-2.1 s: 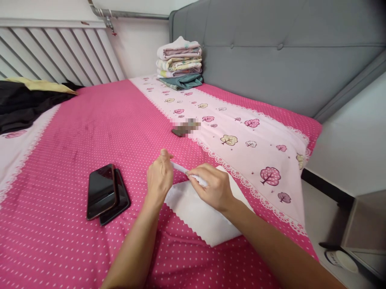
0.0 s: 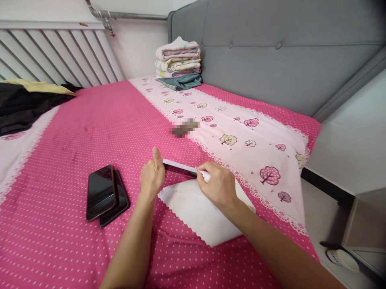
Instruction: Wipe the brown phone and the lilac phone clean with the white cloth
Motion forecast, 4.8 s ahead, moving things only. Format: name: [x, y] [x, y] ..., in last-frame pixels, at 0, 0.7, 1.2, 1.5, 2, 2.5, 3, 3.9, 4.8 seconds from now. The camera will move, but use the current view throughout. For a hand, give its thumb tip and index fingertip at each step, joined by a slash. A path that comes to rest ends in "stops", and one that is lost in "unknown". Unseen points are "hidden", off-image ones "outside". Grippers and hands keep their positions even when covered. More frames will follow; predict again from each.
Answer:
left hand: [154, 148]/[167, 174] [174, 152]/[169, 171] [175, 152]/[168, 173] [172, 151]/[167, 174] [172, 151]/[167, 174] [175, 151]/[168, 174] [174, 152]/[168, 175] [170, 151]/[167, 176] [170, 150]/[167, 175]
right hand: [202, 172]/[199, 173] [199, 170]/[194, 169] [198, 171]/[192, 167] [200, 171]/[195, 170] [202, 171]/[197, 170] [199, 171]/[194, 170] [198, 171]/[194, 170] [210, 171]/[206, 172] [219, 174]/[215, 174]

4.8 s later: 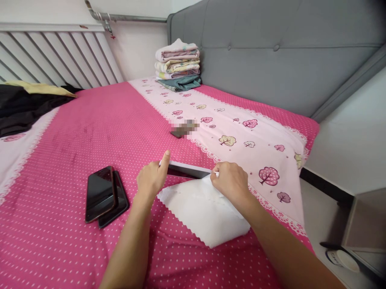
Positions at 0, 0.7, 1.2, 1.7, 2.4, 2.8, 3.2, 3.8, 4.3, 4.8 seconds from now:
left hand: [169, 151]/[166, 176] [169, 151]/[166, 176] [176, 154]/[168, 175] [174, 153]/[168, 176] [180, 157]/[170, 175] [181, 157]/[171, 175] [182, 157]/[171, 175] [181, 158]/[170, 176] [183, 159]/[171, 175] [184, 160]/[171, 177]
right hand: [218, 174]/[214, 175] [209, 166]/[204, 165] [200, 170]/[194, 169] [201, 172]/[196, 171] [197, 173]/[191, 173] [197, 173]/[191, 173] [198, 172]/[193, 171] [198, 171]/[193, 171] [196, 173]/[190, 173] [195, 174]/[188, 174]

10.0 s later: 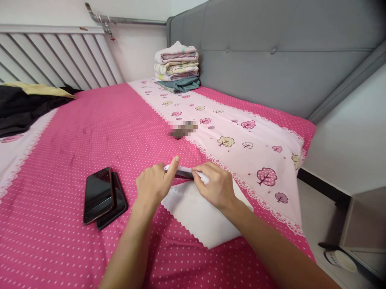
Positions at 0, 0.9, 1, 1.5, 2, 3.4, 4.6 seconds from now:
right hand: [197, 172]/[192, 172] [197, 172]/[192, 172] [197, 172]/[192, 172] [197, 172]/[192, 172] [197, 172]/[192, 172] [198, 172]/[194, 173] [206, 173]/[203, 174]

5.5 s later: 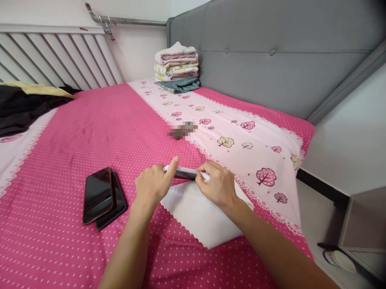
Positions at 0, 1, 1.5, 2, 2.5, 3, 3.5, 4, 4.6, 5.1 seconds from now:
right hand: [202, 173]/[198, 174] [203, 173]/[200, 175] [205, 173]/[204, 175] [204, 173]/[201, 174] [204, 173]/[202, 174] [204, 173]/[201, 175] [203, 174]/[201, 175] [203, 174]/[201, 175] [204, 174]/[202, 174] [207, 174]/[206, 174]

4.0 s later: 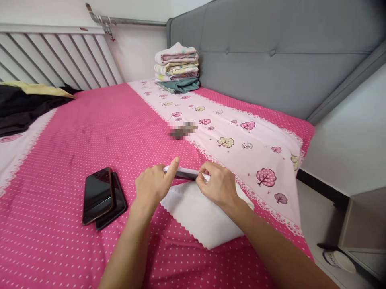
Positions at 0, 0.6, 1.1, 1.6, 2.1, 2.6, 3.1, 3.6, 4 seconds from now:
right hand: [203, 174]/[202, 175] [204, 174]/[202, 175] [208, 174]/[207, 175] [205, 173]/[203, 173] [208, 174]/[206, 175] [209, 169]/[205, 168] [201, 173]/[197, 173] [212, 175]/[204, 171] [216, 175]/[208, 171]

